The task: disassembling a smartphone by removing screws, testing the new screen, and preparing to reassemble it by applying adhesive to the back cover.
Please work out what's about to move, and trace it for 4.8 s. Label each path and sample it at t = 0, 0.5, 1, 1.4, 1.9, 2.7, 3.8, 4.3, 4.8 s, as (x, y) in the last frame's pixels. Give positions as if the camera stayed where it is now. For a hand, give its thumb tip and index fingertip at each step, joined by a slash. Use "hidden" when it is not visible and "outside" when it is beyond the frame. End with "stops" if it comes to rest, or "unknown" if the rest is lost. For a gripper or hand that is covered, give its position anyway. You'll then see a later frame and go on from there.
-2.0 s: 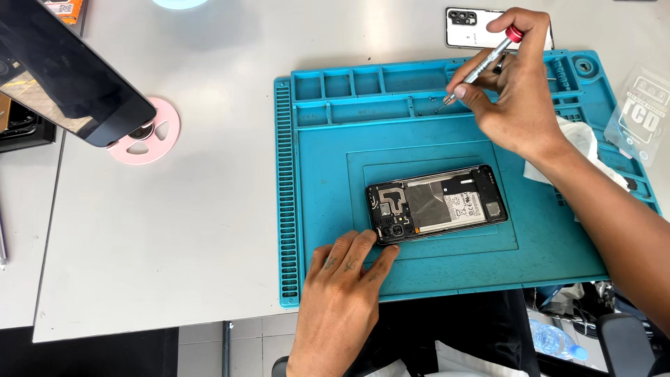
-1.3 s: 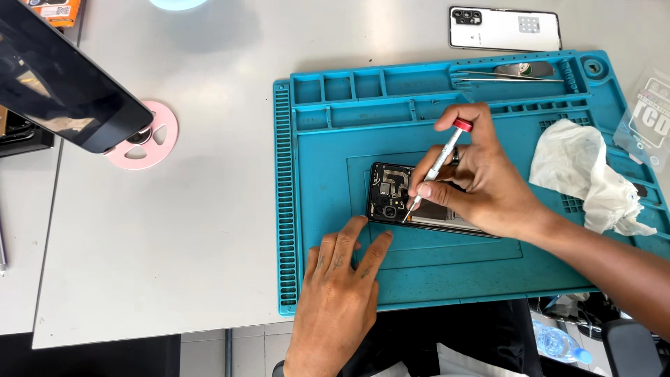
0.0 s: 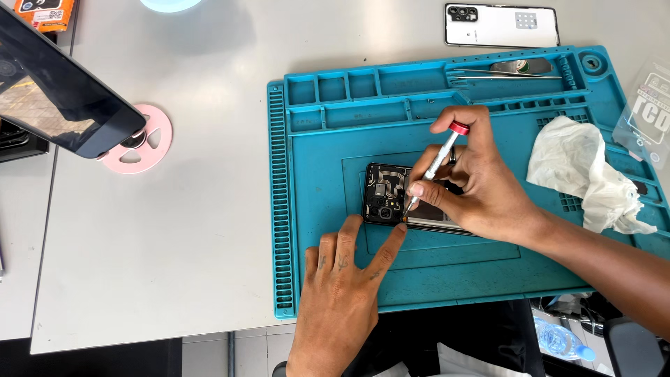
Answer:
silver screwdriver with red cap: (433, 170) (437, 167) (436, 167) (437, 169) (432, 177) (424, 191) (470, 61) (516, 99) (516, 125)
opened black smartphone with exposed battery: (429, 208) (429, 208) (428, 207) (428, 208) (423, 198) (435, 214) (407, 225) stops
left hand: (356, 273)/(399, 226) (353, 272)/(398, 219) (360, 273)/(393, 223) (360, 274)/(394, 223) (360, 273)/(391, 226) (410, 240)/(396, 168) (390, 268)/(357, 212) stops
right hand: (413, 186)/(436, 137) (414, 184)/(439, 132) (415, 183)/(440, 133) (415, 186)/(439, 136) (410, 237)/(406, 211) (415, 218)/(408, 163) (446, 82)/(476, 18) (480, 122)/(533, 42) (483, 147)/(541, 62)

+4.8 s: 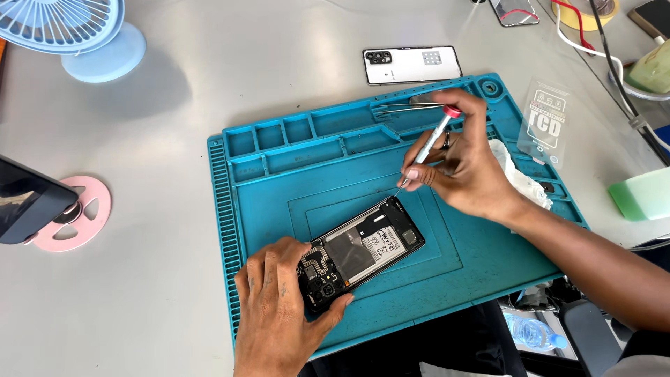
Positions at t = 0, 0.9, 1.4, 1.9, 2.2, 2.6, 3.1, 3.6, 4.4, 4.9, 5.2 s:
silver screwdriver with red cap: (425, 152) (410, 184) (409, 173) (403, 147) (410, 150) (417, 152) (423, 172) (423, 171) (418, 190) (424, 181) (424, 182)
right hand: (405, 173)/(431, 100) (397, 204)/(400, 168) (408, 199)/(408, 154) (392, 168)/(407, 121) (393, 168)/(409, 119) (401, 173)/(423, 118) (409, 193)/(426, 140) (411, 192)/(426, 140) (407, 215)/(418, 170) (414, 200)/(427, 155) (415, 200)/(428, 156)

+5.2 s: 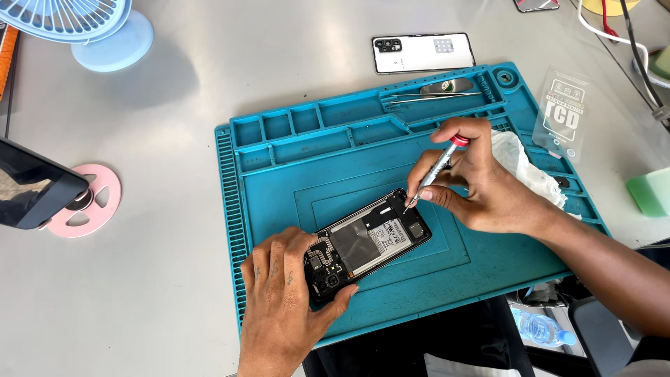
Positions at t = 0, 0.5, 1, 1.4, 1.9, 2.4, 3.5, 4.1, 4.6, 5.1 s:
silver screwdriver with red cap: (432, 174) (422, 193) (420, 196) (411, 188) (416, 194) (416, 155) (454, 121) (442, 135) (458, 175) (456, 176)
left hand: (355, 287)/(313, 241) (351, 288)/(368, 252) (352, 286)/(366, 254) (342, 287)/(377, 254) (357, 297)/(392, 251) (369, 290)/(390, 259) (373, 287)/(387, 247) (376, 285)/(383, 242) (377, 285)/(380, 239) (378, 285)/(378, 238)
right hand: (422, 193)/(437, 147) (419, 217)/(417, 180) (417, 215)/(413, 171) (414, 207)/(397, 174) (408, 207)/(412, 176) (398, 187)/(404, 124) (432, 136)/(446, 119) (426, 151)/(436, 134) (445, 199)/(466, 134) (442, 197)/(467, 140)

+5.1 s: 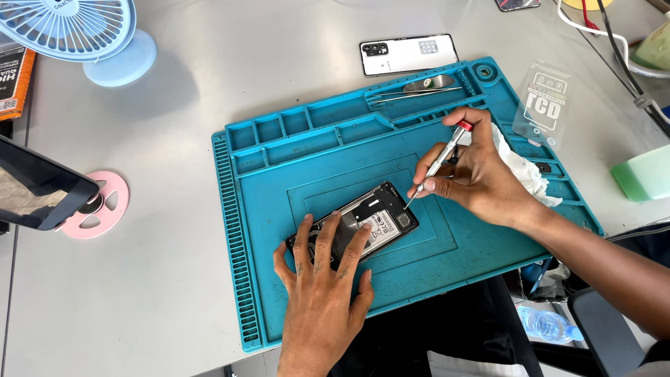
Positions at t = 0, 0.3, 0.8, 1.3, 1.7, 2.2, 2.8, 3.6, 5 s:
silver screwdriver with red cap: (435, 165) (434, 166) (435, 179) (425, 185) (418, 189) (423, 184) (426, 185) (441, 266) (461, 131)
opened black smartphone with exposed battery: (352, 230) (352, 231) (352, 231) (353, 231) (352, 233) (354, 232) (356, 241) (363, 278) (356, 245)
left hand: (368, 273)/(366, 227) (368, 273)/(366, 227) (368, 273)/(366, 228) (367, 272)/(365, 228) (367, 273)/(366, 229) (369, 265)/(344, 217) (365, 276)/(307, 228) (390, 301)/(344, 261) (367, 270)/(338, 225)
right hand: (424, 186)/(444, 130) (422, 183)/(442, 127) (422, 195)/(445, 152) (415, 216)/(407, 188) (421, 214)/(415, 175) (414, 212)/(414, 164) (415, 210)/(398, 185) (399, 271)/(401, 265) (444, 144)/(429, 154)

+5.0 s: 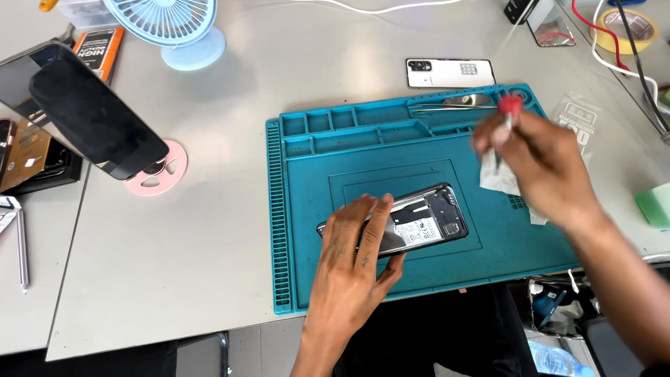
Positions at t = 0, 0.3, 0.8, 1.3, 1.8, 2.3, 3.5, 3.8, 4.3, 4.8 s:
silver screwdriver with red cap: (502, 132) (438, 96) (426, 99) (465, 180) (458, 183) (459, 185) (442, 200) (439, 203) (471, 155) (479, 145)
right hand: (486, 142)/(470, 151) (429, 108)/(425, 105) (413, 119)/(416, 103) (451, 188)/(473, 149) (444, 193)/(470, 158) (443, 195)/(471, 158) (438, 226)/(429, 184) (435, 225)/(432, 178) (458, 174)/(477, 132) (460, 161)/(491, 115)

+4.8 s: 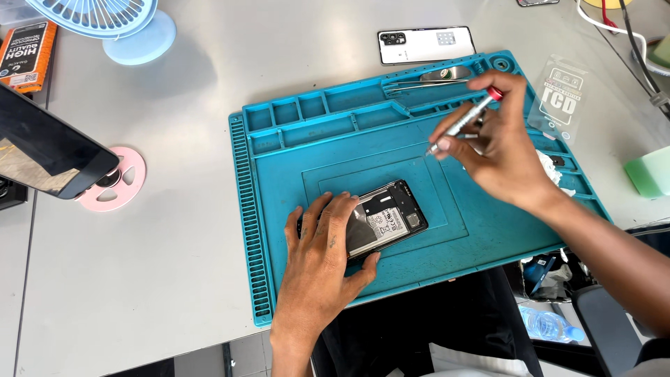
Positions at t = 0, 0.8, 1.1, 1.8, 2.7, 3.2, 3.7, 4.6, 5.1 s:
silver screwdriver with red cap: (457, 127) (461, 180) (461, 180) (461, 180) (449, 207) (435, 207) (381, 90) (453, 105) (452, 112)
right hand: (439, 144)/(469, 92) (444, 192)/(470, 146) (445, 192)/(472, 146) (443, 193)/(471, 146) (437, 230)/(436, 191) (442, 212)/(427, 186) (375, 105)/(381, 57) (438, 113)/(451, 78) (438, 122)/(452, 108)

